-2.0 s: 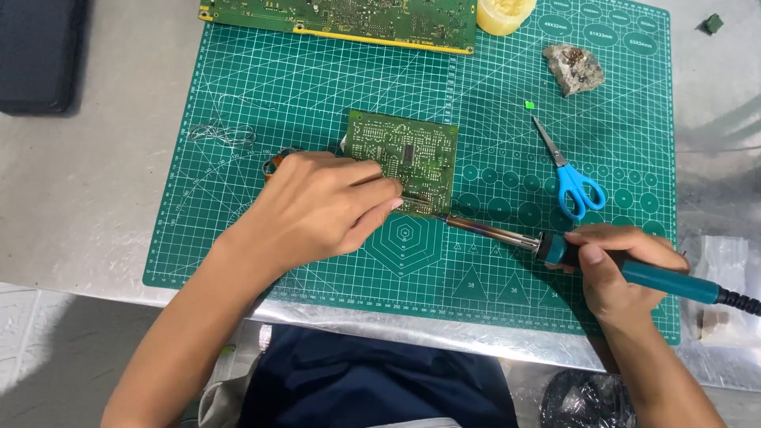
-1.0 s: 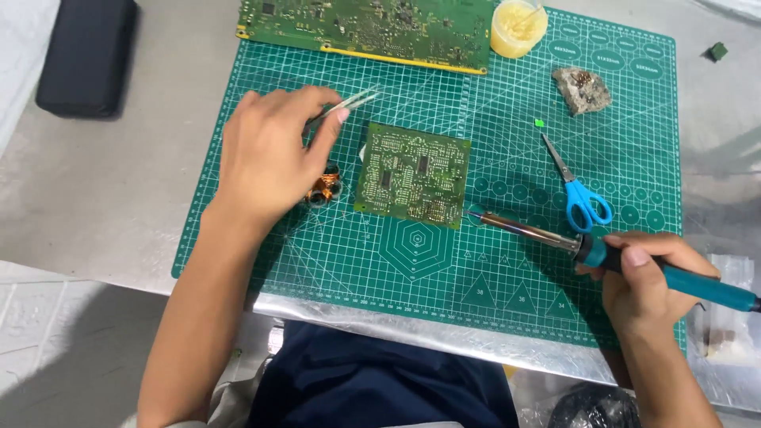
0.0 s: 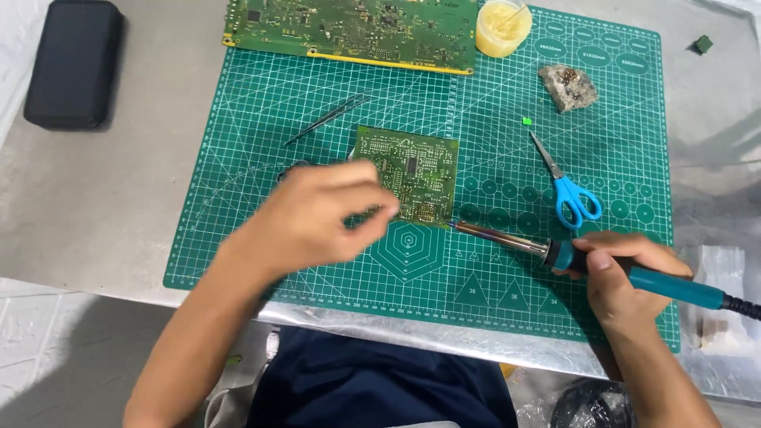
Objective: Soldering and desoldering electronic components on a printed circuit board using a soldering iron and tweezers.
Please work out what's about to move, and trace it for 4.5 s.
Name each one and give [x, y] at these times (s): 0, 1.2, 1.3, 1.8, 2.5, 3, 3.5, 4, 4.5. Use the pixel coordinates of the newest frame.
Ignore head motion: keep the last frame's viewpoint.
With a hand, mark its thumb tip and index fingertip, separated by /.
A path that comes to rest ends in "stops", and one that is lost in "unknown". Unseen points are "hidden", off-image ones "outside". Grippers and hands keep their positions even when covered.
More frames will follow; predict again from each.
left hand: [391, 210]/[396, 213] [406, 216]/[384, 241] [404, 216]/[383, 241] [404, 216]/[386, 239] [402, 202]/[395, 224] [387, 189]/[392, 191] [382, 192]/[388, 191] [404, 218]/[398, 223] [411, 216]/[384, 232]
right hand: [596, 248]/[586, 245] [578, 250]/[575, 246] stops

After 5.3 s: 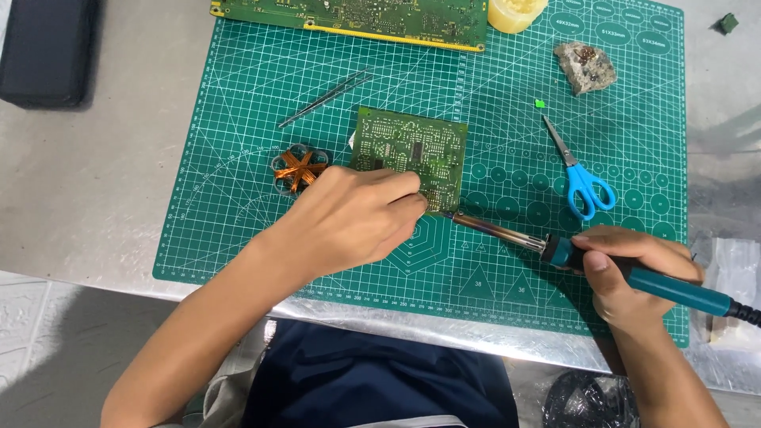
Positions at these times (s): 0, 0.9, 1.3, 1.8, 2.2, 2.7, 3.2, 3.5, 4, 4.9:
teal soldering iron: [577, 256] [579, 256] [586, 255] [592, 251] [589, 252] [579, 252] stops
metal tweezers: [325, 100] [325, 100] [325, 100] [325, 95] [379, 107] [407, 188] stops
left hand: [416, 202]/[390, 222] [418, 206]/[389, 225] [395, 185]/[394, 209] [328, 106]/[316, 87] [346, 121]/[365, 114] [394, 188]/[397, 192] [394, 190]/[391, 194] stops
right hand: [589, 244]/[587, 243] [593, 246]/[588, 242] [604, 243]/[597, 237] [611, 240]/[606, 234] [608, 240]/[601, 231] [596, 242]/[592, 236] [593, 241]/[589, 235] [594, 241]/[588, 235] [597, 241]/[590, 235] [590, 240]/[584, 234]

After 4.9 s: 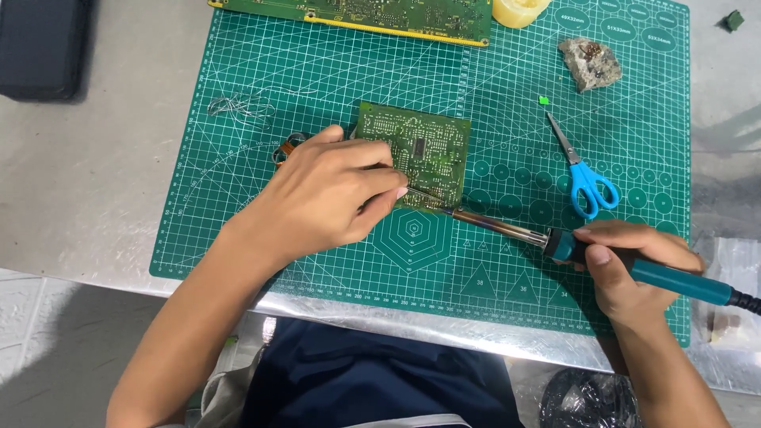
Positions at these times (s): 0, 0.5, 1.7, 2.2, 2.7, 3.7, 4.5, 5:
left hand: [398, 188]/[395, 194] [397, 189]/[397, 193] [399, 188]/[393, 197] [397, 188]/[394, 195] [397, 189]/[397, 195] [399, 188]/[393, 197] [397, 185]/[377, 200] [394, 181]/[377, 194]

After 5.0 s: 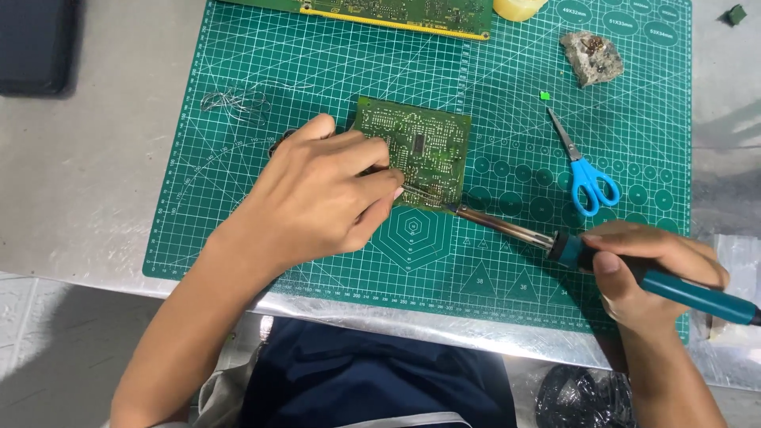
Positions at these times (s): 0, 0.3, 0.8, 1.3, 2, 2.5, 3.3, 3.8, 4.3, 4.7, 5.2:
teal soldering iron: [589, 257] [603, 265] [585, 252] [575, 262] [606, 217] [609, 215] [601, 215] [598, 214] [598, 211] stops
metal tweezers: [405, 185] [401, 191] [401, 194] [401, 194] [399, 190] [403, 191] [402, 198] [402, 197] [411, 190] [404, 201] [409, 197]
left hand: [393, 181]/[375, 194] [387, 189]/[376, 198] [389, 187]/[370, 201] [392, 186]/[364, 202] [387, 181]/[372, 197] [391, 180]/[373, 196] [397, 203]/[391, 197] [397, 201]/[384, 198] [406, 190]/[396, 190] [402, 207]/[390, 203] [405, 193]/[386, 198]
right hand: [599, 248]/[596, 241] [629, 245]/[614, 246] [604, 226]/[594, 236] [582, 241]/[584, 247] [638, 187]/[623, 219] [638, 186]/[624, 197] [612, 184]/[602, 196] [612, 183]/[605, 198] [611, 183]/[599, 193] [615, 183]/[600, 194] [613, 176]/[604, 195]

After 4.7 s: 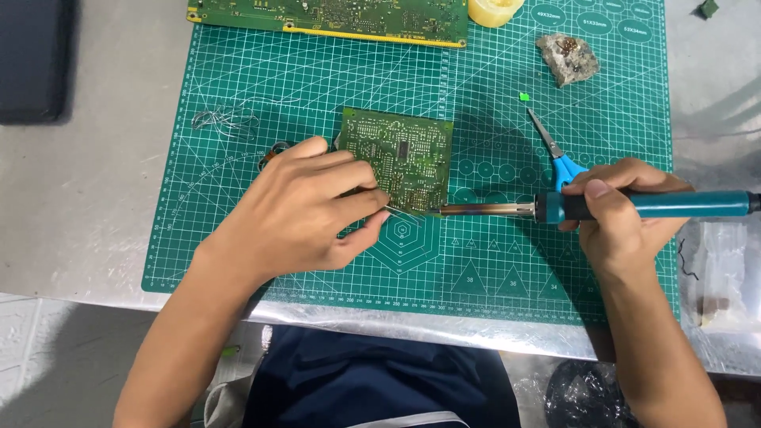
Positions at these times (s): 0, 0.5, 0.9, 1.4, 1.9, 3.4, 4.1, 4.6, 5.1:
teal soldering iron: [580, 207] [579, 203] [582, 204] [583, 205] [588, 205] [609, 200] [623, 189] stops
metal tweezers: [389, 207] [393, 203] [392, 199] [397, 200] [396, 201] [395, 192] [424, 192] [414, 183] [414, 186]
left hand: [387, 212]/[375, 209] [389, 199]/[371, 204] [388, 199]/[373, 201] [392, 197]/[374, 205] [389, 197]/[377, 199] [390, 196]/[386, 191] [421, 198]/[414, 189] [409, 184]/[392, 193] [411, 186]/[399, 184]
right hand: [592, 178]/[580, 191] [590, 173]/[583, 191] [595, 173]/[588, 191] [597, 175]/[589, 192] [603, 175]/[595, 193] [636, 173]/[624, 193] [653, 156]/[637, 200] [665, 160]/[639, 192] [656, 163]/[627, 187]

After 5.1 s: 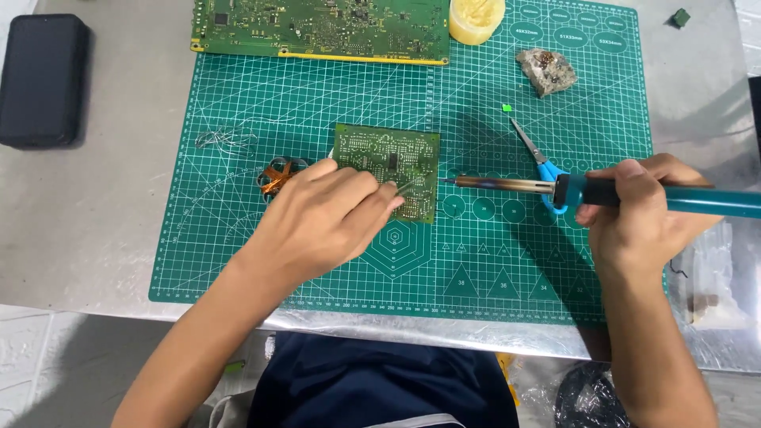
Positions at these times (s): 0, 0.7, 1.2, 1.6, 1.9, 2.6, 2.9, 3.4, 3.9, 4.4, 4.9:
teal soldering iron: [597, 193] [591, 197] [595, 203] [592, 207] [597, 203] [715, 98] [698, 101] [692, 102] [576, 245] [546, 257] [546, 253]
metal tweezers: [398, 193] [406, 198] [402, 195] [402, 193] [386, 182] [368, 175] [385, 198] stops
left hand: [396, 193]/[384, 192] [395, 189]/[386, 207] [406, 195]/[384, 193] [402, 184]/[386, 188] [385, 169]/[366, 189] [362, 183]/[362, 176] [375, 198]/[375, 194] [367, 197]/[370, 192] [365, 193]/[368, 191] stops
right hand: [623, 164]/[601, 188] [610, 169]/[597, 194] [614, 171]/[597, 187] [612, 174]/[592, 186] [619, 171]/[602, 184] [756, 73]/[715, 109] [740, 75]/[692, 120] [731, 76]/[685, 126] [613, 226]/[615, 231] [548, 246]/[546, 238] [551, 240]/[550, 229]

